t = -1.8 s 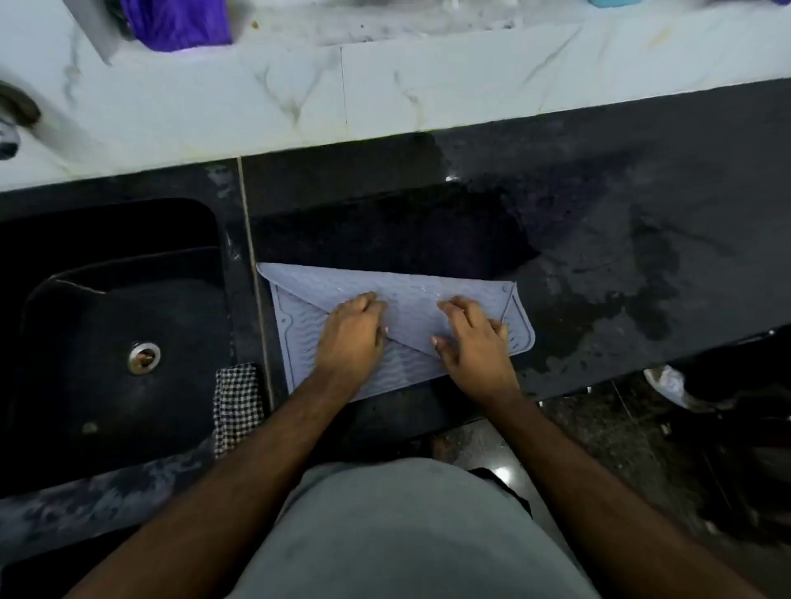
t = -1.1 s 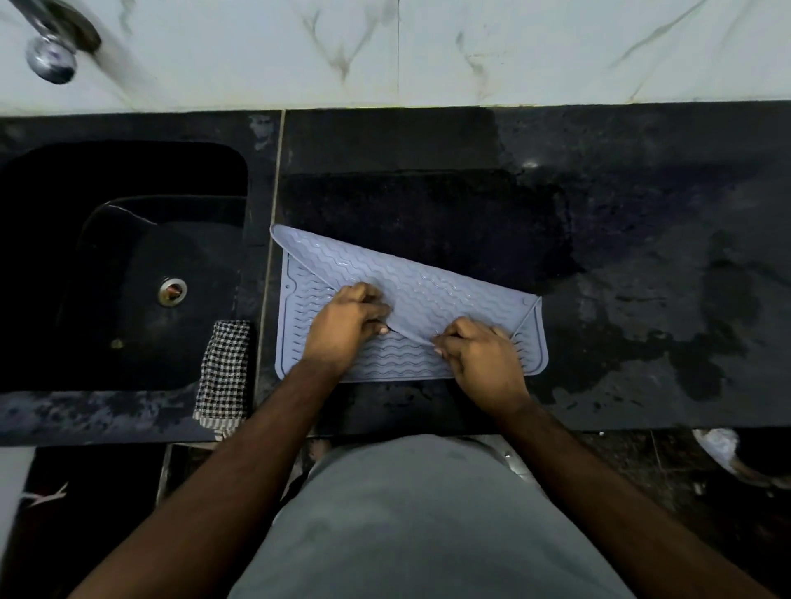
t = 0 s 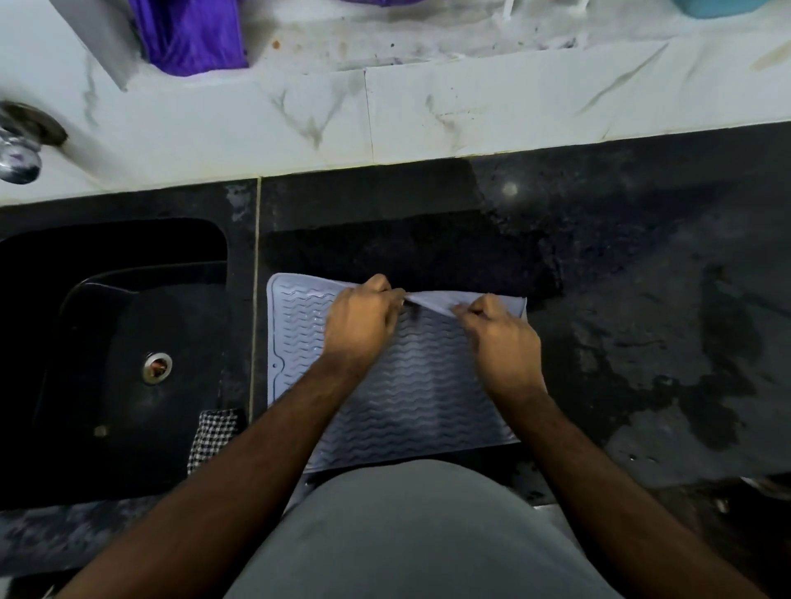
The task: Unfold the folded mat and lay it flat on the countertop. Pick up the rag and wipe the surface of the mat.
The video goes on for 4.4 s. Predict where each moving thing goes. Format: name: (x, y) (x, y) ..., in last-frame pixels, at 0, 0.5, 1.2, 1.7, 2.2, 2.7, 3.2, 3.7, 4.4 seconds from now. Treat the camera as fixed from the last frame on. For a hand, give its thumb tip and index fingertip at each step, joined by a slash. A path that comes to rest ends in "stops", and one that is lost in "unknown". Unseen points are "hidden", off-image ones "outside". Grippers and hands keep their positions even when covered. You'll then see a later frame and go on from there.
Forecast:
black-and-white checkered rag: (213, 440) (213, 440) (213, 440) (213, 440) (247, 459) (278, 415) (382, 377) (364, 331) (305, 302)
left hand: (395, 299)/(401, 292) (403, 284)/(396, 256) (368, 318)/(358, 289) (267, 390)/(259, 367) (226, 431)/(201, 426) (233, 373)/(231, 384) (304, 347)/(309, 344) (309, 359)/(307, 326) (279, 321)/(271, 301)
right hand: (470, 331)/(459, 306) (468, 306)/(464, 283) (426, 347)/(414, 322) (340, 404)/(326, 386) (254, 439)/(243, 421) (259, 402)/(257, 390) (377, 362)/(380, 359) (370, 324)/(373, 309) (295, 295)/(316, 280)

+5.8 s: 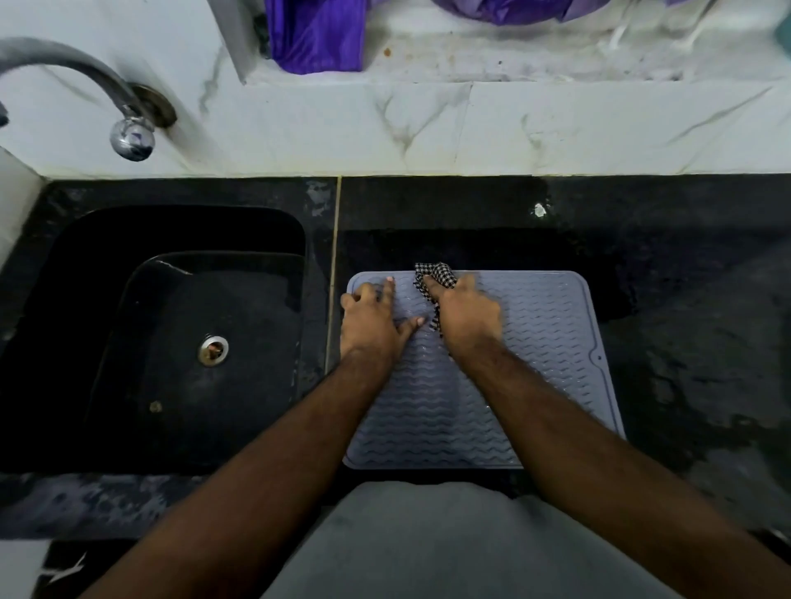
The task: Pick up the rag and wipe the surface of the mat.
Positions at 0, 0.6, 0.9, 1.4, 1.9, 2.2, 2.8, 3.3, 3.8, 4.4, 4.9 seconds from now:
black-and-white checkered rag: (434, 287) (481, 286) (484, 287) (513, 287) (570, 293) (589, 295) (450, 296) (374, 316) (404, 307) (482, 321) (508, 322)
left hand: (422, 314)/(384, 274) (428, 318)/(387, 280) (507, 369)/(474, 281) (502, 377)/(475, 273) (503, 377)/(476, 282) (504, 375)/(475, 283) (405, 331)/(387, 303) (350, 356)/(350, 367) (376, 334)/(376, 332) (441, 349)/(394, 323) (529, 392)/(490, 305)
right hand: (449, 308)/(432, 272) (501, 307)/(479, 272) (494, 304)/(487, 287) (527, 301)/(510, 271) (587, 301)/(565, 274) (601, 306)/(586, 279) (442, 288)/(439, 244) (377, 326)/(370, 301) (412, 326)/(406, 290) (505, 332)/(489, 301) (522, 345)/(513, 301)

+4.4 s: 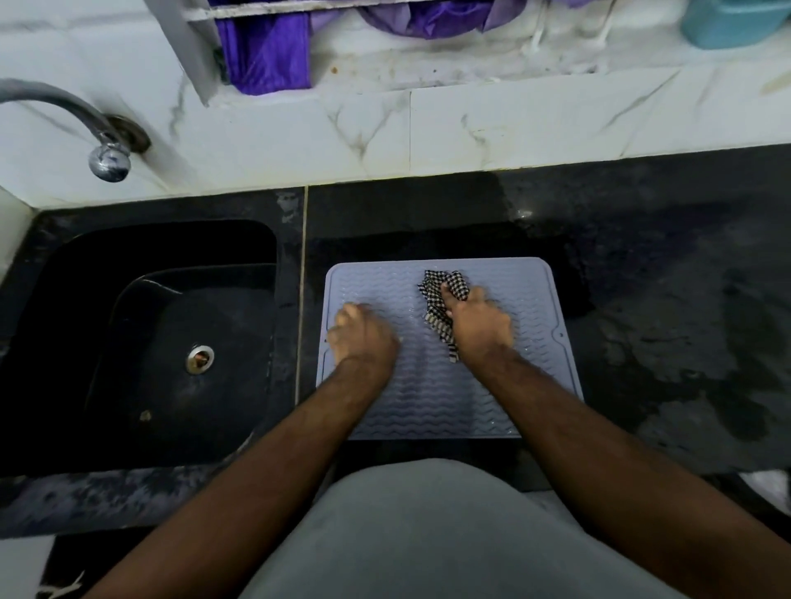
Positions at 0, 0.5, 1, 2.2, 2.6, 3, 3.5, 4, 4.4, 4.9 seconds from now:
black-and-white checkered rag: (441, 303) (465, 302) (533, 301) (352, 320) (346, 334) (346, 323) (389, 324) (413, 313) (435, 312) (484, 320)
left hand: (402, 330)/(359, 311) (486, 362)/(445, 286) (510, 347)/(456, 291) (326, 344)/(331, 342) (316, 343)/(328, 347) (325, 327)/(326, 328) (327, 332)/(319, 322) (407, 308)/(386, 287) (428, 316)/(391, 293) (468, 346)/(420, 299)
right hand: (462, 310)/(446, 284) (480, 322)/(469, 282) (561, 313)/(538, 284) (353, 304)/(351, 278) (341, 348)/(346, 303) (326, 321)/(337, 316) (402, 342)/(385, 309) (424, 337)/(425, 329) (449, 333)/(450, 324) (504, 345)/(481, 302)

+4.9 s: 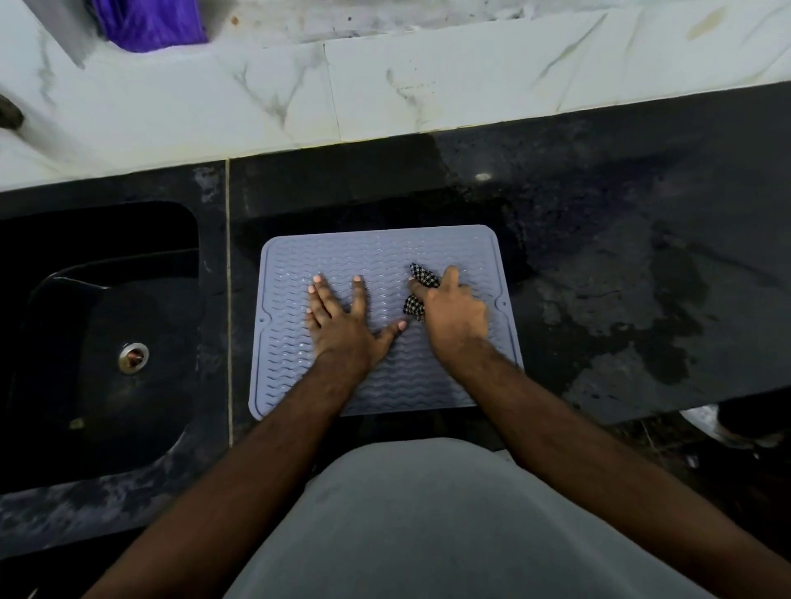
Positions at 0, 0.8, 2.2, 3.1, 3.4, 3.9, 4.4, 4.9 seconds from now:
black-and-white checkered rag: (420, 291) (453, 291) (307, 288) (259, 304) (259, 309) (274, 299) (343, 308) (355, 303)
left hand: (405, 319)/(354, 275) (465, 346)/(433, 268) (274, 338)/(282, 333) (291, 365)/(285, 339) (291, 370)/(282, 343) (294, 359)/(277, 338) (287, 352)/(278, 333) (374, 372)/(327, 280)
right hand: (442, 315)/(416, 273) (458, 307)/(446, 274) (308, 265)/(301, 233) (258, 290)/(257, 285) (260, 296)/(265, 297) (291, 321)/(268, 292) (360, 339)/(337, 288) (362, 323)/(343, 291)

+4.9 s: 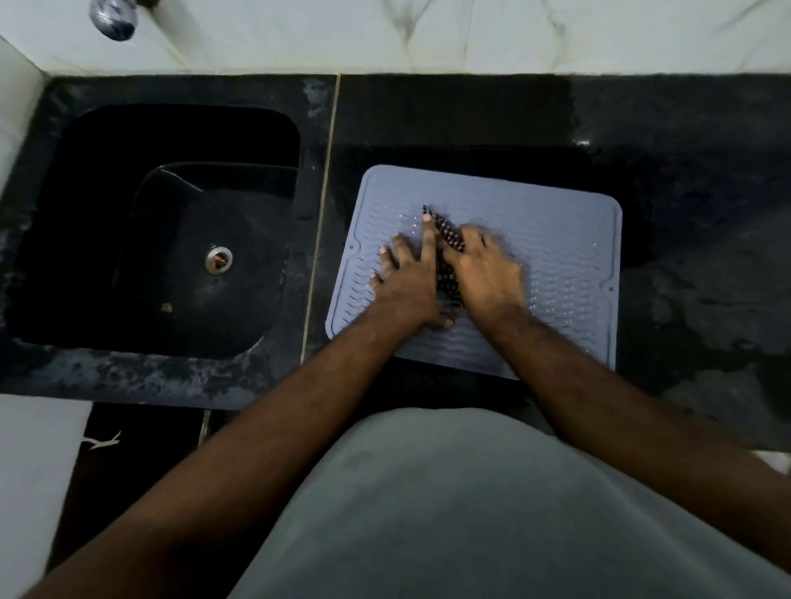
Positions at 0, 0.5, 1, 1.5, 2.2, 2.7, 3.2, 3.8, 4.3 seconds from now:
black-and-white checkered rag: (446, 253) (503, 264) (511, 263) (579, 274) (619, 286) (651, 260) (574, 260) (530, 260) (459, 253)
left hand: (452, 327)/(425, 222) (468, 318)/(429, 225) (500, 311)/(494, 201) (487, 312)/(509, 225) (572, 353)/(571, 245) (576, 291)/(557, 226) (529, 323)/(497, 234) (465, 319)/(430, 229) (448, 320)/(430, 230)
right hand: (449, 275)/(437, 238) (524, 298)/(504, 241) (523, 303)/(510, 241) (588, 301)/(579, 251) (628, 304)/(625, 257) (677, 254)/(691, 213) (568, 282)/(568, 267) (524, 253)/(544, 243) (453, 247)/(466, 239)

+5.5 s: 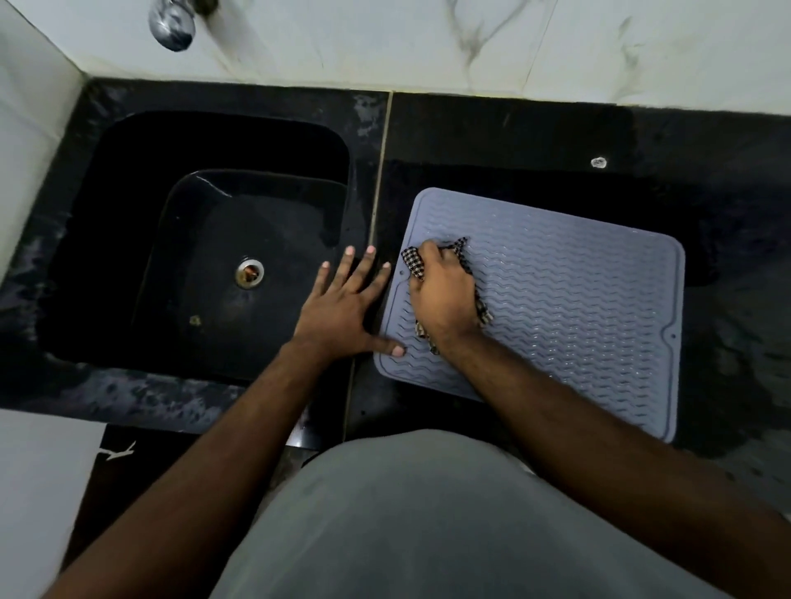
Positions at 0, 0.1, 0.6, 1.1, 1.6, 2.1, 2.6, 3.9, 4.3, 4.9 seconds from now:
black-and-white checkered rag: (435, 272) (434, 274) (437, 290) (442, 278) (468, 287) (446, 285) (445, 292) (457, 314) (516, 330) (560, 332)
left hand: (407, 350)/(386, 258) (407, 350)/(382, 252) (395, 346)/(386, 255) (392, 350)/(411, 251) (427, 359)/(440, 257) (461, 350)/(413, 242) (429, 319)/(383, 246) (459, 302)/(420, 245) (482, 340)/(439, 256) (577, 386)/(556, 280)
right hand: (414, 275)/(423, 251) (411, 278)/(415, 254) (384, 325)/(396, 279) (400, 318)/(394, 305) (450, 344)/(436, 303) (429, 300)/(467, 254) (435, 243)/(453, 246) (458, 274)/(480, 276) (509, 306)/(551, 293) (555, 310)/(589, 304)

